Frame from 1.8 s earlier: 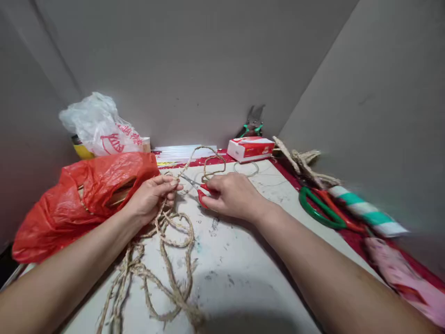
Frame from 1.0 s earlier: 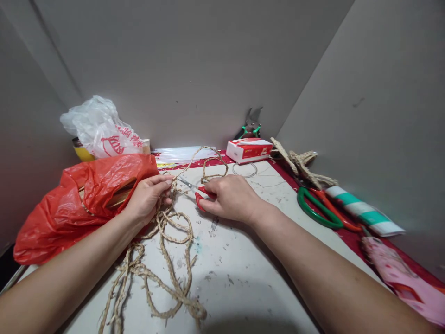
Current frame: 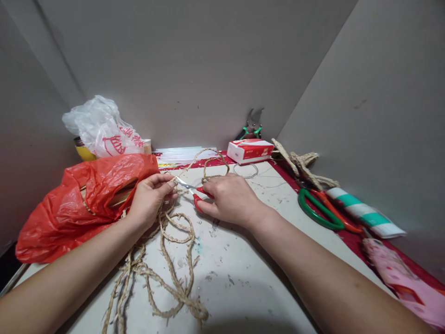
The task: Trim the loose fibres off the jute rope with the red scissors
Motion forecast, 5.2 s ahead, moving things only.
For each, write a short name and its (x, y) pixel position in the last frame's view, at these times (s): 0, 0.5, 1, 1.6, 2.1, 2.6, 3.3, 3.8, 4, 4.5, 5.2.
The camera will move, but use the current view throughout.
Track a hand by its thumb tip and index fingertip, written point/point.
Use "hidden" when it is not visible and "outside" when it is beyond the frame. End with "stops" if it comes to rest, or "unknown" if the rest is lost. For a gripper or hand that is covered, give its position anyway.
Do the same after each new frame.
small red-handled scissors: (194, 191) (193, 194) (194, 192) (191, 195) (194, 189) (202, 182) (215, 166) (194, 189) (192, 190) (190, 189) (188, 193)
braided jute rope: (163, 229) (163, 231) (164, 230) (163, 231) (163, 230) (165, 230) (172, 232) (164, 227) (165, 227) (163, 233) (160, 233)
left hand: (181, 183)/(173, 180) (179, 185)/(172, 182) (177, 184)/(172, 181) (177, 187)/(174, 182) (177, 185)/(173, 181) (180, 190)/(181, 178) (194, 192)/(192, 194) (175, 180)/(174, 180) (177, 184)/(177, 181) (174, 182)/(176, 179) (170, 184)/(172, 184)
right hand: (198, 200)/(208, 199) (196, 201)/(205, 201) (197, 197)/(205, 202) (193, 202)/(206, 202) (197, 196)/(207, 202) (203, 189)/(220, 197) (207, 166)/(219, 182) (197, 199)/(205, 194) (194, 198)/(204, 192) (192, 197)/(204, 200) (189, 201)/(200, 206)

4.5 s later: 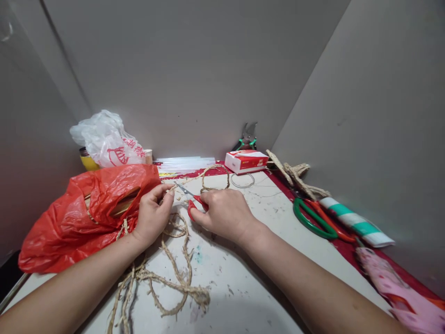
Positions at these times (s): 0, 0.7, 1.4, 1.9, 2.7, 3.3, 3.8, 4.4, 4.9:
small red-handled scissors: (191, 199) (189, 202) (185, 204) (184, 203) (186, 203) (187, 202) (188, 196) (205, 177) (238, 158)
braided jute rope: (164, 241) (161, 242) (159, 240) (161, 241) (160, 241) (161, 242) (161, 241) (165, 243) (173, 255)
left hand: (175, 192)/(177, 188) (171, 193)/(173, 193) (166, 191)/(170, 192) (167, 193)/(170, 192) (166, 193)/(170, 192) (169, 195)/(173, 194) (168, 193)/(171, 192) (177, 193)/(178, 198) (188, 207)/(194, 196)
right hand: (192, 207)/(204, 209) (190, 210)/(200, 215) (189, 211)/(197, 220) (188, 211)/(195, 219) (190, 209)/(199, 220) (192, 209)/(204, 219) (192, 204)/(205, 218) (197, 181)/(199, 191) (225, 160)/(229, 172)

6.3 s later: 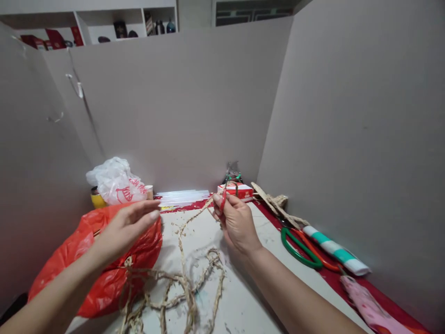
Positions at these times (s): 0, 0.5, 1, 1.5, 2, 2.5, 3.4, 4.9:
small red-handled scissors: (224, 197) (206, 208) (198, 222) (193, 235) (195, 234) (194, 234) (204, 215) (205, 219)
braided jute rope: (184, 271) (175, 280) (167, 275) (167, 277) (167, 277) (167, 278) (170, 279) (174, 278)
left hand: (162, 220)/(163, 209) (196, 248)/(198, 251) (180, 235)/(179, 229) (178, 233)/(179, 225) stops
right hand: (214, 197)/(217, 205) (200, 216)/(208, 226) (196, 230)/(209, 237) (197, 241)/(206, 239) (199, 240)/(208, 246) (198, 241)/(207, 242) (206, 223)/(216, 226) (208, 225)/(215, 234)

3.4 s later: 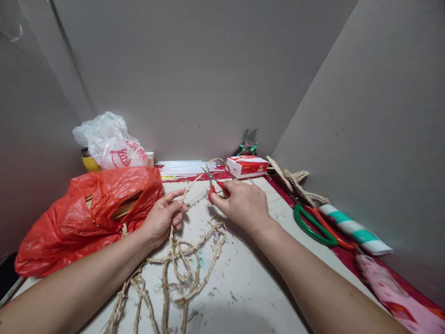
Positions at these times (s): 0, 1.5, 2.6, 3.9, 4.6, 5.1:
small red-handled scissors: (212, 184) (213, 188) (199, 202) (203, 204) (212, 185) (213, 184)
left hand: (185, 202)/(185, 192) (182, 200)/(182, 194) (183, 198)/(179, 196) (180, 199)/(180, 191) (188, 204)/(190, 206) (204, 218)/(203, 213)
right hand: (214, 192)/(224, 196) (216, 194)/(222, 204) (203, 211)/(213, 212) (208, 211)/(220, 218) (203, 193)/(206, 199) (204, 187)/(215, 199)

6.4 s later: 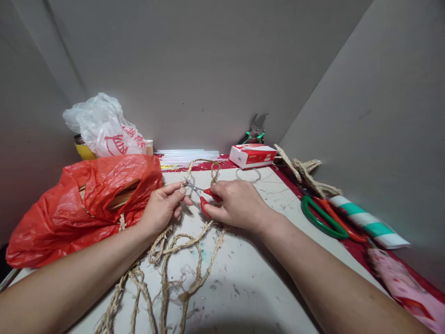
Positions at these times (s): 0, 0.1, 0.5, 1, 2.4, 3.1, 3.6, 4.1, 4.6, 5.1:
right hand: (206, 203)/(217, 204) (205, 203)/(217, 203) (206, 200)/(216, 207) (209, 199)/(221, 206) (203, 204)/(215, 204) (204, 204)/(216, 205) (208, 201)/(217, 210) (211, 194)/(223, 205) (210, 197)/(222, 206) (213, 201)/(223, 204)

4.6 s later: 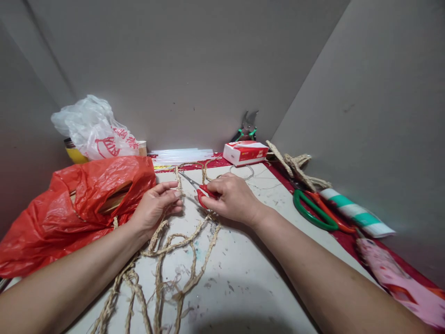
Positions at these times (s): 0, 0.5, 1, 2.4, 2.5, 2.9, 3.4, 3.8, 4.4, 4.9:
small red-handled scissors: (198, 188) (200, 191) (197, 194) (199, 189) (199, 188) (199, 189) (196, 198) (195, 197) stops
braided jute rope: (159, 236) (156, 235) (157, 235) (158, 235) (158, 235) (164, 237) (166, 241) (168, 240) stops
left hand: (180, 194)/(177, 186) (175, 189)/(176, 184) (175, 193)/(177, 185) (177, 193)/(180, 186) (177, 193)/(180, 185) (184, 197)/(186, 192) (179, 193)/(174, 198) (180, 192)/(174, 195) (178, 188)/(172, 191) (180, 192)/(175, 195)
right hand: (203, 196)/(216, 205) (206, 200)/(216, 202) (202, 202)/(209, 200) (203, 195)/(213, 202) (203, 195)/(214, 202) (204, 197)/(215, 204) (202, 205)/(211, 205) (199, 206)/(208, 205) (197, 204)/(208, 208) (195, 207)/(208, 208)

